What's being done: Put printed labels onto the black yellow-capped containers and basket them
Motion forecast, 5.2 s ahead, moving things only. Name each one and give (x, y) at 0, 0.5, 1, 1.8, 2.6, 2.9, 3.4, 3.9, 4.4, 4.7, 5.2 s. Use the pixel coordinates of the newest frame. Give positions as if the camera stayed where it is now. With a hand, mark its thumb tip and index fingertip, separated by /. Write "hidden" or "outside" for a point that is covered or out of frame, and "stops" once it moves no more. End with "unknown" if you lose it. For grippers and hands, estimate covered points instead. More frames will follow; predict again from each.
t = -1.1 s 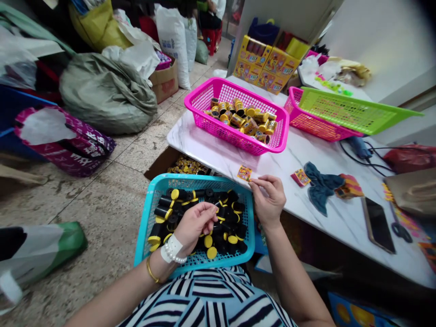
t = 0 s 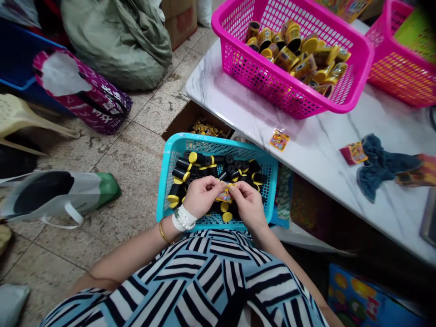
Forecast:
yellow printed sleeve label: (225, 194) (224, 188) (222, 191) (192, 188) (219, 176) (217, 178) (217, 175) (211, 176) (224, 184) (224, 186) (228, 187)
black yellow-capped container: hidden hidden hidden hidden (233, 179) (233, 180) (231, 179) (226, 181) (230, 186) (226, 188) (230, 187)
left hand: (227, 184)/(223, 190) (219, 184)/(220, 187) (219, 188)/(219, 192) (191, 184)/(192, 187) (219, 169)/(216, 174) (216, 172)/(214, 176) (214, 172)/(216, 175) (222, 181)/(218, 181) (234, 183)/(232, 178) (234, 188)/(233, 185) (237, 190)/(237, 185)
right hand: (229, 186)/(230, 192) (233, 181)/(232, 195) (229, 186)/(226, 196) (196, 165)/(187, 162) (228, 182)/(239, 174) (227, 185)/(237, 177) (223, 185)/(234, 176) (228, 189)/(231, 172) (234, 195)/(235, 181) (231, 198)/(234, 188) (231, 198)/(237, 189)

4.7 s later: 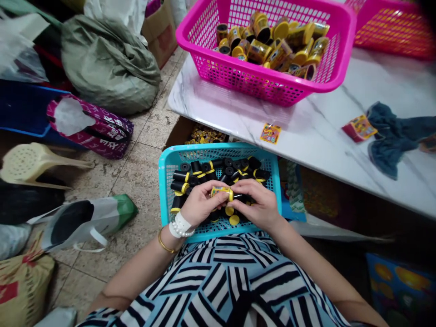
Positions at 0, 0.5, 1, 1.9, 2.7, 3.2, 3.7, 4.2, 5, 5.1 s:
yellow printed sleeve label: (221, 193) (225, 192) (227, 192) (244, 133) hidden hidden hidden hidden hidden hidden
black yellow-capped container: (223, 193) (227, 192) (228, 192) (246, 134) hidden hidden hidden hidden hidden hidden
yellow printed sleeve label: (270, 134) (270, 134) (270, 134) hidden hidden (233, 185) (230, 186) (225, 191) (187, 204) (175, 204)
left hand: (230, 193)/(230, 189) (233, 194)/(234, 188) (225, 183)/(225, 192) (222, 175)/(229, 178) (230, 183)/(231, 185) (226, 191)/(223, 192) (209, 190)/(213, 193) (212, 192)/(217, 189) (182, 204)/(179, 207) (171, 203)/(168, 204)
right hand: (230, 203)/(230, 192) (230, 203)/(234, 193) (233, 201)/(231, 185) (247, 138)/(248, 124) (264, 143)/(263, 146) (227, 192)/(229, 168) (229, 183)/(227, 194) (228, 188)/(232, 202) (196, 178)/(197, 183) (180, 177)/(191, 181)

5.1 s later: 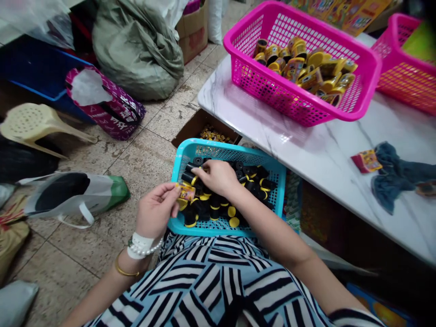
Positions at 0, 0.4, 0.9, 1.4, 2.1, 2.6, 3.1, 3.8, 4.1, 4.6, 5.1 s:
yellow printed sleeve label: (187, 193) (191, 186) (218, 183) (218, 187) (220, 186) (225, 188) (229, 188) (237, 195) (235, 193) (233, 191) (232, 199)
black yellow-capped container: hidden (214, 175) (236, 185) (232, 189) (235, 191) (229, 189) (233, 190) (239, 195) (237, 193) (235, 191) (234, 199)
left hand: (185, 190)/(181, 191) (188, 183)/(188, 188) (218, 179)/(215, 183) (219, 181)/(217, 189) (224, 189)/(222, 178) (239, 197)/(235, 188) (239, 187)/(239, 190) (243, 201)/(246, 194) (234, 187)/(232, 183) (239, 197)/(235, 189) (236, 195)/(233, 201)
right hand: (194, 168)/(203, 175) (207, 181)/(213, 172) (234, 190)/(234, 179) (228, 192)/(225, 182) (230, 197)/(232, 185) (233, 202)/(241, 175) (234, 201)/(240, 193) (241, 201)/(244, 193) (240, 201)/(243, 191) (241, 200)/(242, 189) (239, 208)/(239, 195)

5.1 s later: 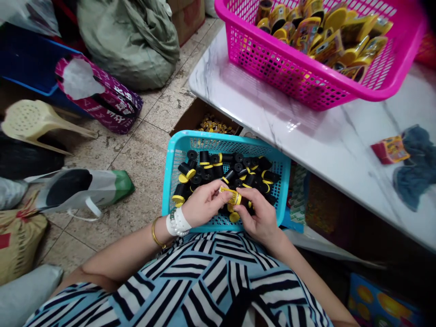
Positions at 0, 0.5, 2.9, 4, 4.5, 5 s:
small stack of printed labels: (390, 150) (390, 150) (371, 145) (286, 195) (280, 190) (271, 171)
left hand: (233, 192)/(230, 198) (237, 200)/(231, 168) unknown
right hand: (237, 205)/(236, 192) (239, 195)/(237, 189) (347, 149)/(364, 139) (299, 206)/(282, 197) (276, 195)/(276, 202) (377, 202)/(373, 208)

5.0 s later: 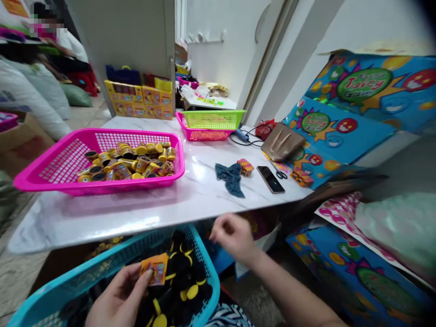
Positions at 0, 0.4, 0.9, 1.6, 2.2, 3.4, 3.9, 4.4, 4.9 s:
small stack of printed labels: (154, 270) (174, 243) (188, 203) (197, 189) (196, 198) (193, 203) stops
left hand: (152, 271)/(149, 265) (173, 244)/(173, 240) (177, 216)/(172, 207) (170, 211)/(173, 210) (172, 213)/(174, 209) (161, 298)/(166, 296) (170, 264)/(176, 266) (175, 252)/(179, 255) (180, 239)/(185, 243)
right hand: (216, 230)/(218, 234) (232, 194)/(233, 186) (184, 207)/(183, 198) (196, 191)/(195, 179) (193, 217)/(192, 198) (191, 228)/(185, 222) (194, 225)/(187, 221) (194, 224)/(188, 220) (192, 222)/(192, 217)

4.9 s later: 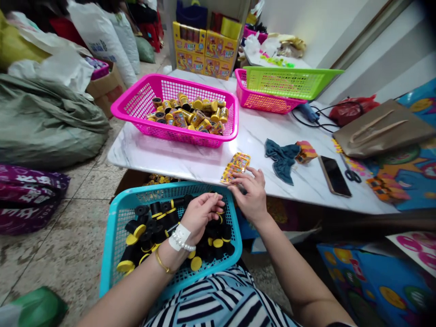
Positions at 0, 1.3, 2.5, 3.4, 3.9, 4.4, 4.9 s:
yellow printed sleeve label: (229, 176) (206, 216) (192, 235) (180, 243) (182, 228) (188, 224) (189, 225)
black yellow-capped container: hidden hidden hidden hidden (206, 217) (203, 219) (202, 225)
left hand: (221, 194)/(222, 200) (210, 215)/(208, 211) (184, 242)/(186, 240) (180, 243)/(181, 241) (182, 226)/(184, 226) (190, 222)/(188, 225) (185, 218)/(185, 223)
right hand: (232, 184)/(233, 180) (217, 219)/(215, 207) (197, 240)/(198, 244) (187, 205)/(188, 200) (203, 222)/(206, 210) (203, 222)/(205, 208) (197, 234)/(203, 220)

